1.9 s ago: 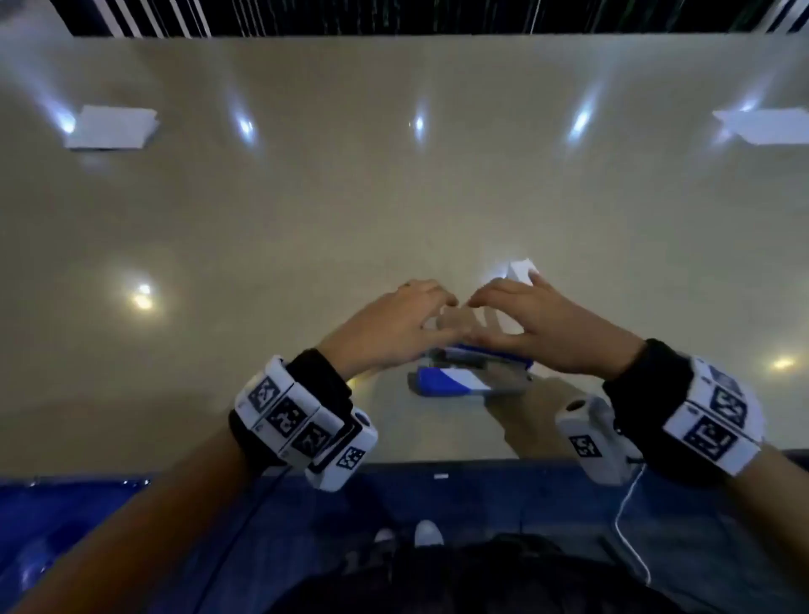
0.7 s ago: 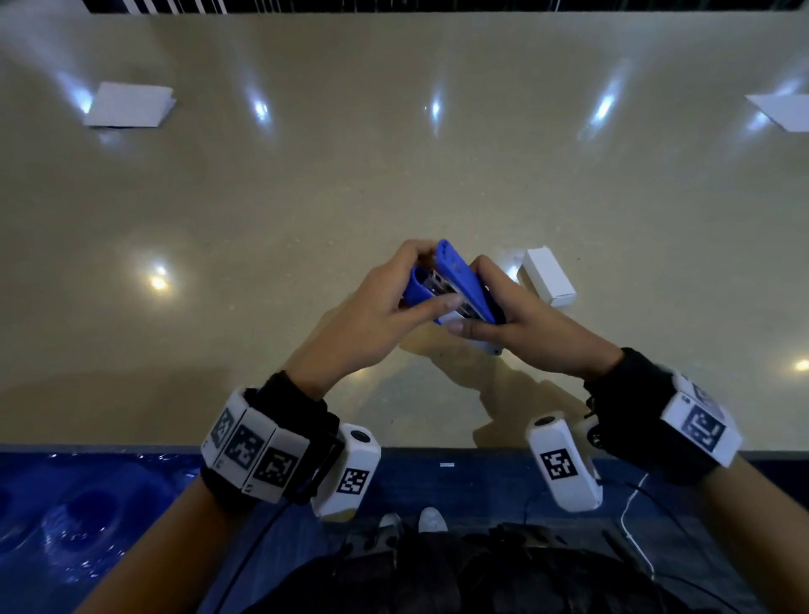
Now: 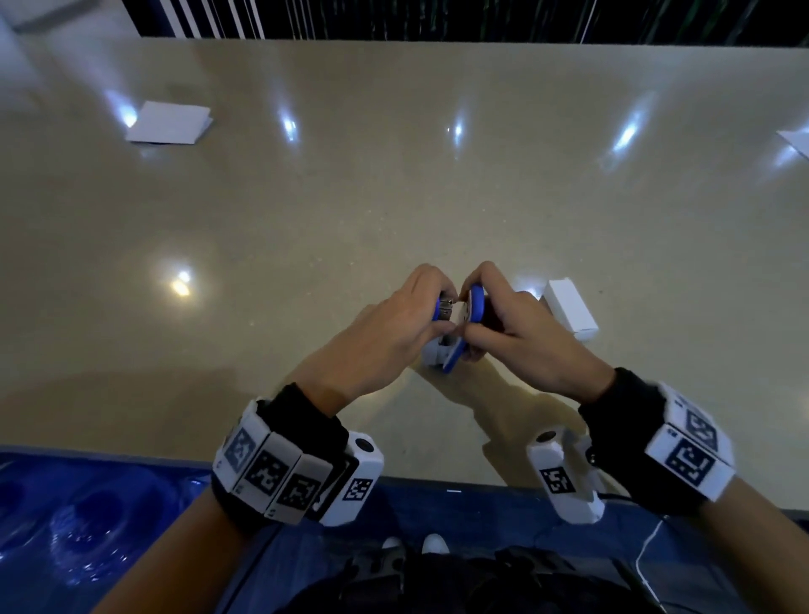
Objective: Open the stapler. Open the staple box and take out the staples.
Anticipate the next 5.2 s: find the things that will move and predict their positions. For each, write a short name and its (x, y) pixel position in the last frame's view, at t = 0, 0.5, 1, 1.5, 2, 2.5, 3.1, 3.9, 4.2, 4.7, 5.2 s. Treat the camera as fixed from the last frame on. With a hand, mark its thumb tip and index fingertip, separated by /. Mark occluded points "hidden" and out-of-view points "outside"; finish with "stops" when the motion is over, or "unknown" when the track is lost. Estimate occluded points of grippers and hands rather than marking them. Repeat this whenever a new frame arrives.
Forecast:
blue and white stapler: (456, 327) (425, 298) (420, 271) (441, 310) (446, 319) stops
small white cardboard staple box: (571, 309) (571, 309) (571, 309) (571, 309) (571, 309) (573, 308) (500, 289) (477, 289) (480, 296) (477, 276) (483, 270)
left hand: (459, 319)/(453, 304) (368, 226)/(371, 214) (371, 180)/(375, 172) (424, 229)/(431, 225) (438, 239)/(433, 238) (442, 240)/(435, 226) (486, 292)/(490, 267) (474, 291)/(478, 263) (472, 284)/(476, 265) (447, 240)/(467, 229) (465, 254)/(479, 278)
right hand: (456, 326)/(465, 308) (487, 323)/(492, 309) (466, 374)/(457, 316) (458, 359)/(463, 355) (459, 364)/(461, 362) (555, 305)/(576, 274) (498, 321)/(494, 285) (469, 319)/(475, 287) (467, 318)/(478, 296) (467, 304)/(498, 281) (464, 292)/(488, 259)

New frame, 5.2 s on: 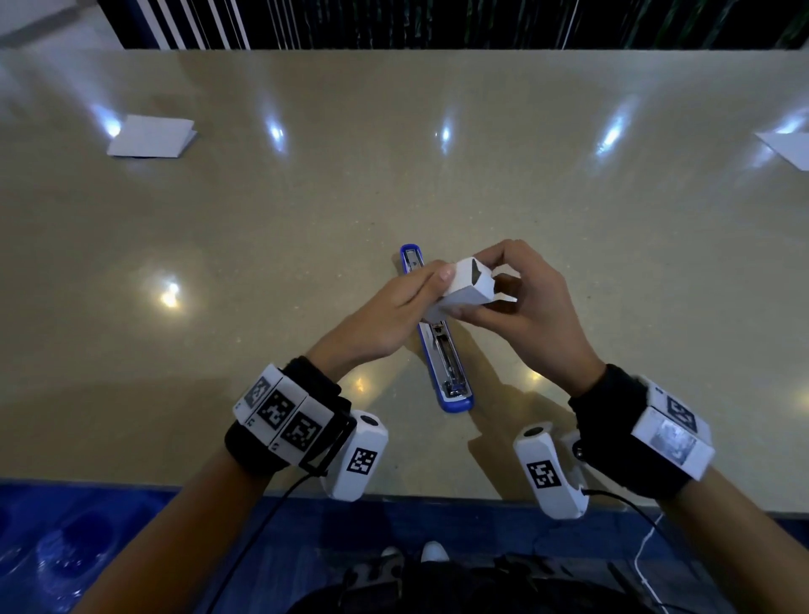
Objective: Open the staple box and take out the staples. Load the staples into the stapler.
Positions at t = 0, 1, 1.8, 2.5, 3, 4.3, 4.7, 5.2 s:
small white cardboard staple box: (465, 286) (439, 275) (443, 273) (456, 263) (437, 255) (434, 253) (447, 250) (510, 295)
silver strip of staples: hidden hidden hidden (479, 280) (465, 261) (485, 239) (518, 257) (564, 268)
left hand: (449, 267)/(465, 290) (427, 254)/(438, 272) (476, 296)/(470, 271) (474, 286)/(458, 263) (450, 274)/(447, 250) (446, 274)/(440, 235) (455, 261)/(446, 234) (511, 299)/(519, 276)
right hand: (450, 305)/(473, 271) (469, 275)/(463, 250) (460, 300)/(464, 269) (494, 281)/(489, 264) (478, 280)/(483, 262) (497, 250)/(508, 245) (531, 245)/(537, 237) (573, 242)/(574, 239)

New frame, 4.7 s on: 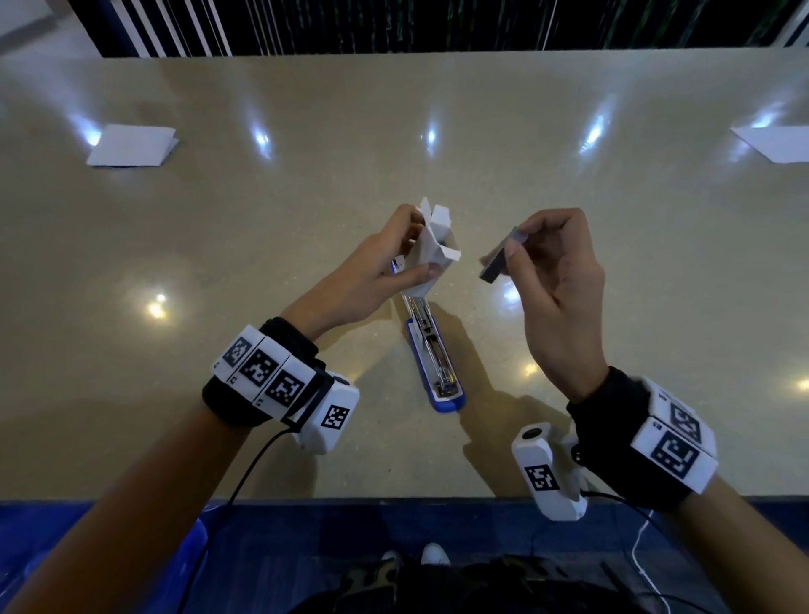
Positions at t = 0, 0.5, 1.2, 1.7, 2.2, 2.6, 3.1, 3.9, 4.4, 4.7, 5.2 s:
small white cardboard staple box: (431, 251) (497, 294) (530, 299) stops
silver strip of staples: (502, 256) (547, 265) (561, 273) (461, 312) (438, 344) (435, 349) (434, 345) (431, 352) (434, 368) stops
left hand: (440, 262)/(431, 235) (497, 297)/(505, 274) (506, 305)/(524, 274) (427, 349)/(448, 326) (422, 344)/(436, 328) (417, 344)/(429, 334) (417, 345)/(424, 333) (415, 342)/(421, 333) (419, 343)/(436, 323) (419, 343)/(436, 325) (394, 255)/(380, 263)
right hand: (514, 243)/(520, 236) (555, 239)/(556, 235) (579, 245)/(580, 243) (462, 308)/(461, 296) (437, 334)/(432, 320) (431, 340)/(426, 331) (433, 334)/(424, 325) (426, 341)/(417, 333) (429, 361)/(424, 348) (432, 389)/(430, 352) (428, 395)/(427, 366)

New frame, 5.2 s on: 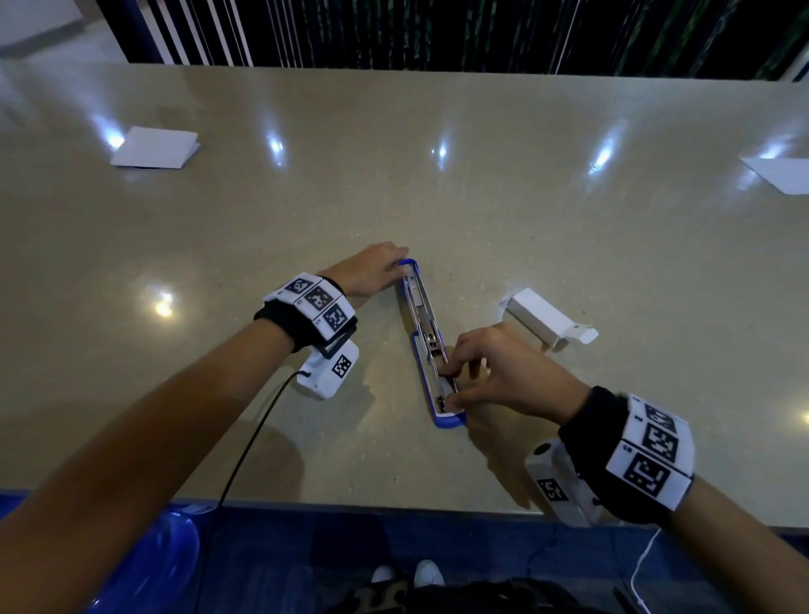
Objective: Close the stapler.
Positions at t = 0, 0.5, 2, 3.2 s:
blue and white stapler: (430, 343) (432, 336) (435, 371) (376, 302)
left hand: (407, 267)/(393, 274) (428, 231)/(430, 223) (446, 378)/(424, 358) (397, 279)/(360, 292)
right hand: (437, 406)/(437, 377) (441, 402)/(454, 367) (465, 367)/(453, 352) (475, 326)/(470, 308)

